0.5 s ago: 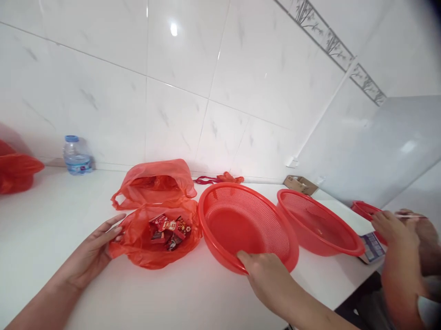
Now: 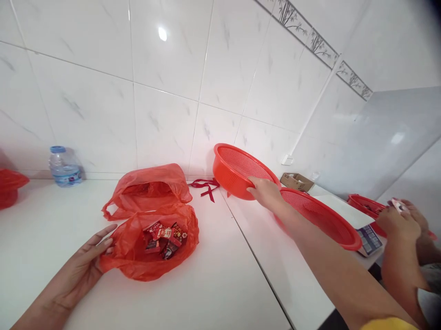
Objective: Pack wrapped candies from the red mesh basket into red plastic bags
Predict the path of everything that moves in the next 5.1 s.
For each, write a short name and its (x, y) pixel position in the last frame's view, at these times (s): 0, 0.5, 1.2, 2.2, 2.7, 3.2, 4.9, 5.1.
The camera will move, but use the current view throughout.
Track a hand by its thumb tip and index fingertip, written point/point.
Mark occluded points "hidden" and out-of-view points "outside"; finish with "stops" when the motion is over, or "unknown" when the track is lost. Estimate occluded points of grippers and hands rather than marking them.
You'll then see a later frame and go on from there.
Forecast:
red mesh basket: (245, 172) (243, 186) (248, 187) stops
red plastic bag with candies: (153, 241) (155, 243) (152, 247) (188, 250) (184, 251) (185, 248) (190, 254) (194, 250)
left hand: (116, 243)/(117, 224) (118, 241)/(119, 225) (96, 240)/(106, 231) (132, 168)/(132, 152) (111, 280)/(104, 240) (180, 242)/(181, 222) (184, 227)/(181, 227) (188, 228)/(183, 215)
right hand: (251, 188)/(251, 190) (246, 205)/(245, 206) (180, 239)/(187, 216) (244, 180)/(248, 188) (240, 230)/(236, 209) (195, 225)/(193, 220) (180, 232)/(177, 229) (188, 217)/(192, 232)

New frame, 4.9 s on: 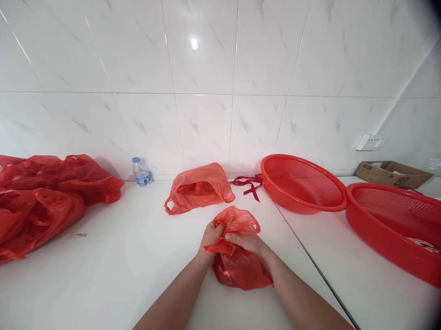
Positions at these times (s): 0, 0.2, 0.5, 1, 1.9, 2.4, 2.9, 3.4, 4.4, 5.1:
red plastic bag with candies: (238, 257) (242, 254) (243, 255) (240, 255) (240, 256) (240, 255) (237, 259) (240, 258) (235, 238) (111, 242)
left hand: (229, 227)/(227, 226) (233, 229)/(228, 215) (236, 227)/(237, 226) (226, 220)/(230, 227) (227, 233)/(236, 231) (235, 231)/(241, 221) (233, 229)/(232, 230) (232, 229)/(233, 226) (235, 244)/(224, 211) (114, 241)/(94, 229)
right hand: (226, 233)/(222, 229) (233, 217)/(238, 233) (233, 218)/(236, 232) (246, 216)/(236, 236) (236, 237)/(229, 221) (240, 227)/(238, 227) (235, 231)/(234, 228) (243, 222)/(236, 214) (251, 217)/(249, 219) (241, 226)/(237, 227)

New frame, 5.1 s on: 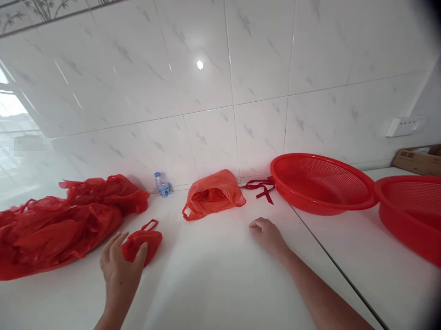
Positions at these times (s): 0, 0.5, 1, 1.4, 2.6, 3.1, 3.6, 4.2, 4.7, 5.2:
red plastic bag with candies: (143, 244) (131, 253) stops
red plastic bag with loop handles: hidden hidden hidden (225, 206) (245, 212) (235, 239) (231, 244) (240, 243) (234, 291) (241, 283)
red plastic bag holding spare bags: (214, 194) (214, 194) (217, 193) (223, 196) (212, 193) (212, 198) stops
small crumpled red plastic bag: hidden hidden hidden hidden hidden hidden hidden hidden (239, 236) (264, 209)
left hand: (144, 241)/(130, 231) (220, 217)/(216, 206) (217, 199)/(217, 195) (222, 200)/(226, 201) (215, 198)/(214, 190) (225, 223)/(226, 213) (200, 225)/(203, 223) (193, 223)/(198, 220) (215, 233)/(222, 235) (215, 231)/(218, 233)
right hand: (254, 229)/(250, 230) (240, 242)/(237, 229) (228, 215)/(228, 201) (223, 209)/(225, 198) (254, 198)/(246, 200) (250, 231)/(250, 227) (263, 236)/(263, 233) (287, 217)/(283, 223) (244, 246)/(242, 239) (270, 215)/(271, 215)

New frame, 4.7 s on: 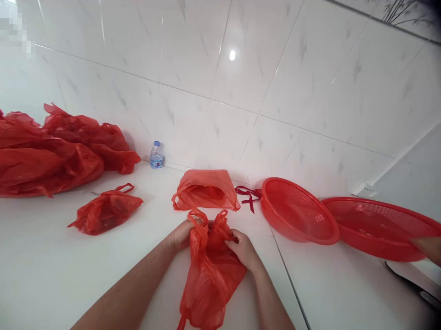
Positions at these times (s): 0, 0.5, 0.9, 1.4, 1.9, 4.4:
red plastic bag with loop handles: (209, 273) (217, 269) (224, 248) (222, 246) (216, 271) (207, 281)
small crumpled red plastic bag: (220, 229) (247, 214) (238, 195) (239, 186) (243, 198) (243, 198)
left hand: (207, 219)/(213, 223) (205, 217)/(207, 220) (209, 215)/(212, 222) (207, 216)/(209, 219) (195, 216)/(194, 219) unknown
right hand: (227, 239)/(225, 233) (254, 220)/(253, 221) (244, 201)/(243, 199) (238, 195)/(249, 192) (253, 225)/(254, 220) (220, 275)/(219, 260)

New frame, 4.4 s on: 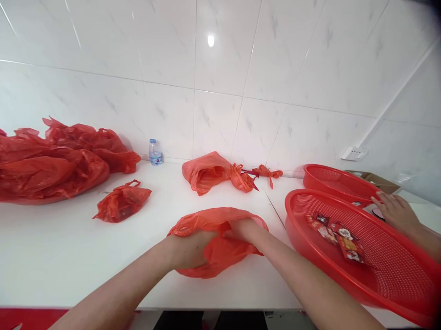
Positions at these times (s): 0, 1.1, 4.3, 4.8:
red plastic bag with loop handles: (217, 242) (233, 226) (228, 207) (228, 207)
handful of wrapped candies: (338, 236) (338, 236) (326, 243) (342, 234)
right hand: (227, 236)/(224, 226) (236, 207)/(242, 196) (337, 268)/(330, 255) (343, 246)/(339, 233)

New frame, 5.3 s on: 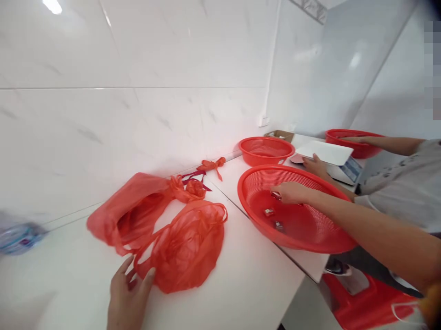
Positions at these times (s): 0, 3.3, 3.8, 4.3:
red plastic bag with loop handles: (187, 246) (193, 241) (190, 233) (181, 252)
handful of wrapped candies: (277, 194) (181, 248) stops
left hand: (154, 265)/(134, 254) (155, 280)/(140, 258) (148, 273)/(135, 256) (103, 285)/(112, 289)

